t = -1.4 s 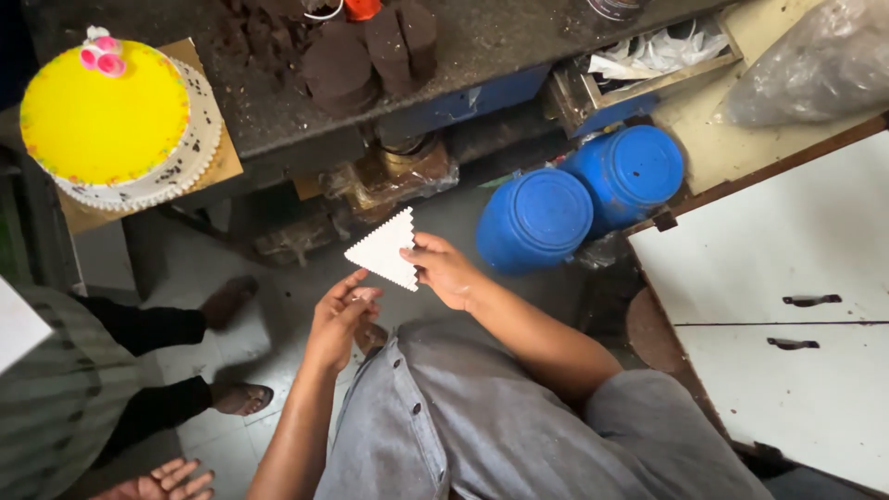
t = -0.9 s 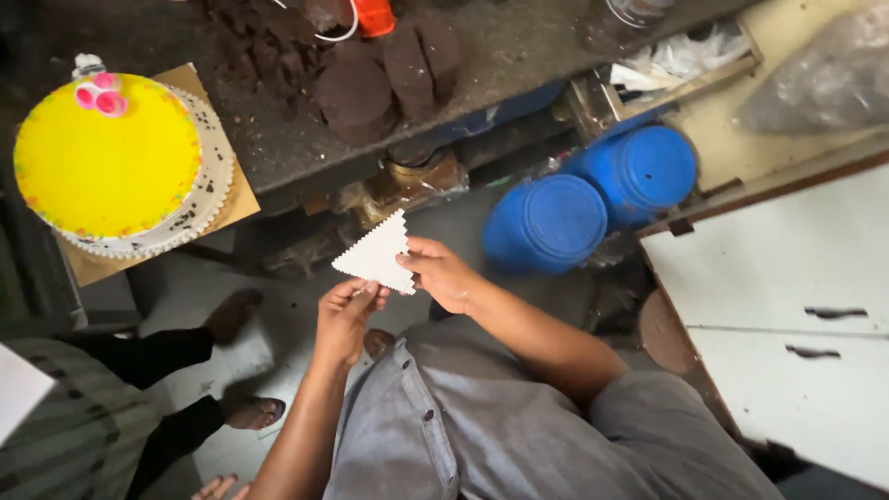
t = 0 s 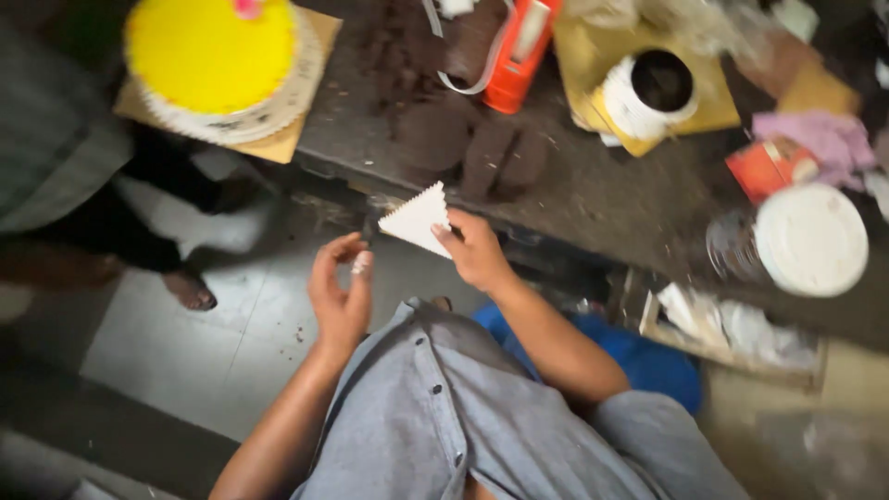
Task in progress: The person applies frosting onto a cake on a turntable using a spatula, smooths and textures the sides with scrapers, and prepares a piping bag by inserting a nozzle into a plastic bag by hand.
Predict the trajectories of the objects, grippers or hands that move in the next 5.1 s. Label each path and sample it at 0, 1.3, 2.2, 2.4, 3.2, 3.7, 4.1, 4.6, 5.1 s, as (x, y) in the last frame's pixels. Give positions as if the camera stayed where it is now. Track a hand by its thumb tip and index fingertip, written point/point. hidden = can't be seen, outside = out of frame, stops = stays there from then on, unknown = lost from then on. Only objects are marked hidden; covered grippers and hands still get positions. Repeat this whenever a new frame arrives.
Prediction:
white triangular serrated scraper: (420, 219) outside (256, 352) (274, 344) (250, 312) (30, 468) outside outside outside
left hand: (365, 257)/(354, 237) outside/(11, 477) (164, 386)/(200, 345) (226, 358)/(237, 334) (216, 345)/(213, 323) outside outside outside outside
right hand: (432, 229)/(430, 227) outside (283, 358)/(268, 346) (298, 355)/(285, 341) (281, 320)/(271, 313) (75, 455)/(67, 458) outside outside outside

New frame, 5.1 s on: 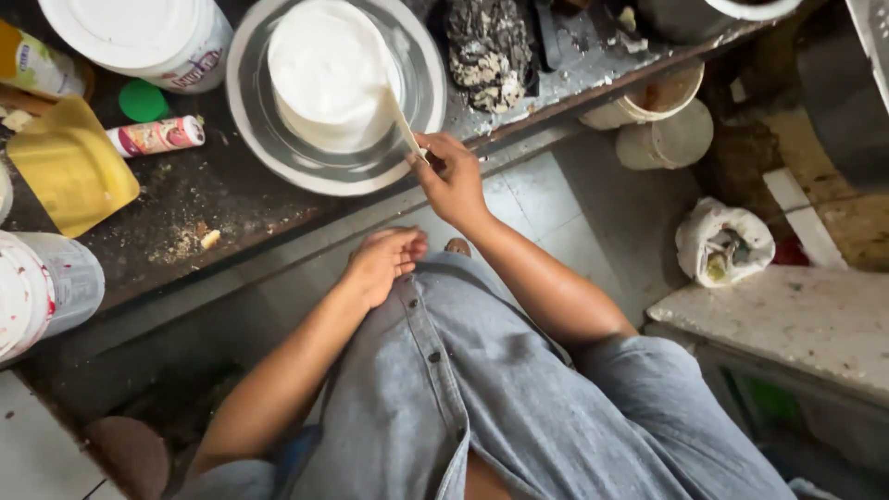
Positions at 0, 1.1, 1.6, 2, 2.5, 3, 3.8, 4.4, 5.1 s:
white triangular serrated scraper: (403, 125) (390, 137) (386, 134) (391, 139) (384, 142) (386, 138) (383, 145) (391, 141) (392, 136)
round metal cake turntable: (338, 160) (322, 161) stops
left hand: (413, 231)/(419, 238) (363, 217)/(358, 207) (369, 212)/(370, 219) (286, 179)/(294, 184) (348, 207)/(350, 206) (342, 200)/(354, 202) (296, 183)/(310, 173) (283, 161)/(302, 160) (313, 176)/(329, 176)
right hand: (412, 157)/(412, 136) (393, 180)/(396, 150) (392, 182)/(396, 151) (395, 184)/(398, 152) (386, 189)/(391, 156) (388, 187)/(392, 154) (385, 193)/(390, 160) (389, 184)/(394, 153) (393, 181)/(396, 151)

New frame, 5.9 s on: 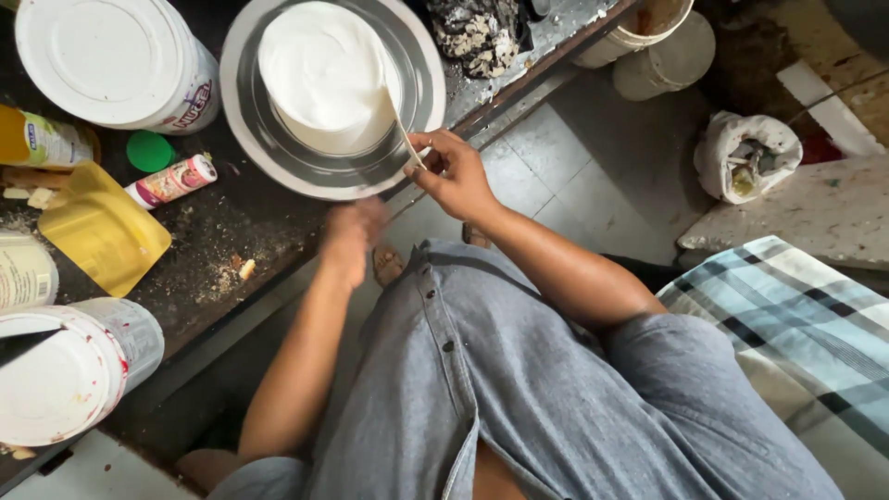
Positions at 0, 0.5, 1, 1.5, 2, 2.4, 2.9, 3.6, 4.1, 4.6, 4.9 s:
white triangular serrated scraper: (403, 125) (400, 123) (474, 93) (450, 12) (450, 12) hidden hidden hidden hidden hidden hidden
round metal cake turntable: (333, 162) (332, 161) (340, 151) (334, 177) (358, 217) hidden hidden hidden hidden hidden hidden
white frosted cake: (328, 76) (327, 74) (338, 62) (290, 105) (318, 172) hidden hidden hidden hidden hidden hidden
left hand: (353, 195)/(363, 186) (373, 212)/(379, 207) (313, 203)/(319, 185) (368, 200)/(373, 193) (333, 376)/(327, 361) outside outside outside outside outside outside
right hand: (408, 169)/(406, 141) (413, 172)/(407, 143) (496, 128)/(491, 121) (501, 29)/outside (319, 400)/(270, 403) (315, 400)/(309, 389) outside outside outside outside outside

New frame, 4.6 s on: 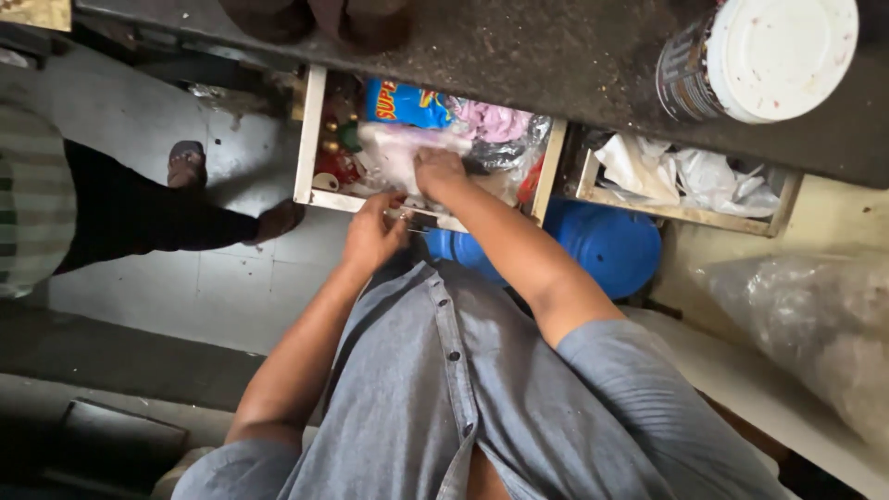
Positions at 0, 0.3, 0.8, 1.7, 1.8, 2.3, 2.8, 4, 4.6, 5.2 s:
blue-fronted supply drawer: (431, 156) (431, 153) (430, 157) (424, 149) (422, 156) (452, 88) stops
clear piping bag with red print: (406, 156) (406, 159) (404, 163) (508, 121) (491, 152) (532, 191) (498, 255) (463, 294) (465, 286) (468, 336)
left hand: (406, 218)/(400, 197) (404, 208)/(397, 183) (404, 217)/(398, 195) (394, 215)/(404, 219) (396, 207)/(401, 214) (467, 204)/(498, 179) (450, 280)/(448, 266) (427, 313)/(399, 275) (435, 284)/(450, 272) (429, 354)/(444, 298)
right hand: (425, 174)/(423, 165) (425, 175)/(421, 171) (433, 171)/(432, 168) (625, 95)/(643, 73) (617, 96)/(622, 79) (612, 191)/(616, 184) (622, 225)/(618, 219) (510, 278)/(505, 258) (503, 271)/(507, 269) (507, 333)/(481, 307)

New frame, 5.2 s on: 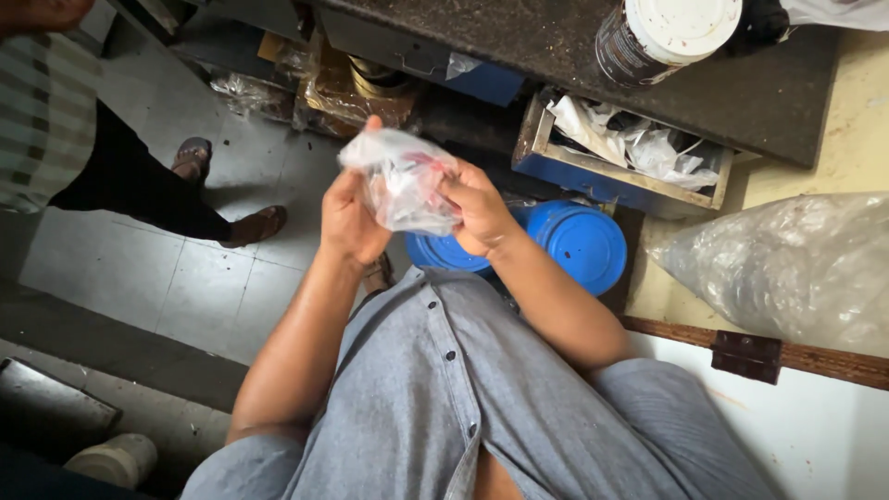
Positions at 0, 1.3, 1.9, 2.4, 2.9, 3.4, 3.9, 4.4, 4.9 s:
clear piping bag with red print: (403, 181) (452, 259) (422, 187) (390, 235) (286, 223) (221, 249) (154, 256) (151, 234) (116, 295)
left hand: (360, 165)/(381, 128) (385, 258)/(437, 233) (394, 219)/(415, 194) (402, 282)/(411, 260) (278, 284)/(287, 248) (163, 302)/(144, 256) (200, 255)/(177, 220) (206, 232)/(151, 204) (185, 272)/(144, 258)
right hand: (439, 181)/(418, 158) (551, 268)/(545, 237) (473, 241)/(439, 229) (385, 248)/(358, 237) (286, 193)/(260, 200) (234, 261)/(211, 256) (188, 255)/(194, 256) (165, 222)/(150, 227) (136, 285)/(49, 279)

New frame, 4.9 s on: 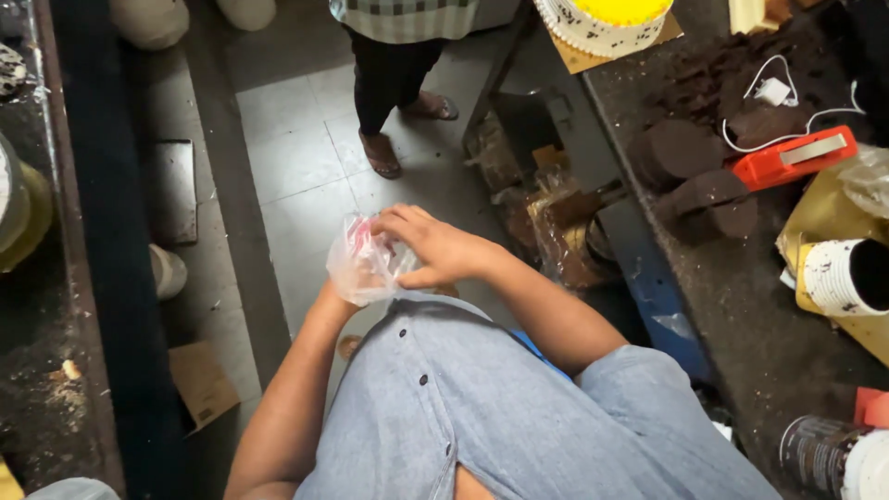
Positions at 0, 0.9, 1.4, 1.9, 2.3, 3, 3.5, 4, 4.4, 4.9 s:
clear piping bag with red print: (368, 258) (298, 279) (287, 256) (307, 254) (323, 258) (331, 258) (333, 253) (288, 283) (243, 317) (155, 445)
dark chocolate-filled piping cone: hidden hidden hidden hidden hidden (472, 1) (403, 108) (442, 126) (343, 182) (124, 346)
left hand: (399, 272)/(393, 242) (347, 268)/(340, 246) (315, 248)/(311, 220) (339, 247)/(325, 220) (359, 261)/(351, 229) (368, 266)/(360, 232) (363, 262)/(359, 228) (326, 282)/(311, 252) (278, 305)/(261, 281) (162, 421)/(163, 400)
right hand: (403, 283)/(371, 231) (347, 296)/(329, 261) (358, 263)/(334, 256) (372, 282)/(356, 271) (385, 247)/(375, 240) (409, 236)/(404, 228) (412, 123)/(396, 83) (462, 135)/(467, 128) (393, 181)/(394, 207) (87, 327)/(79, 331)

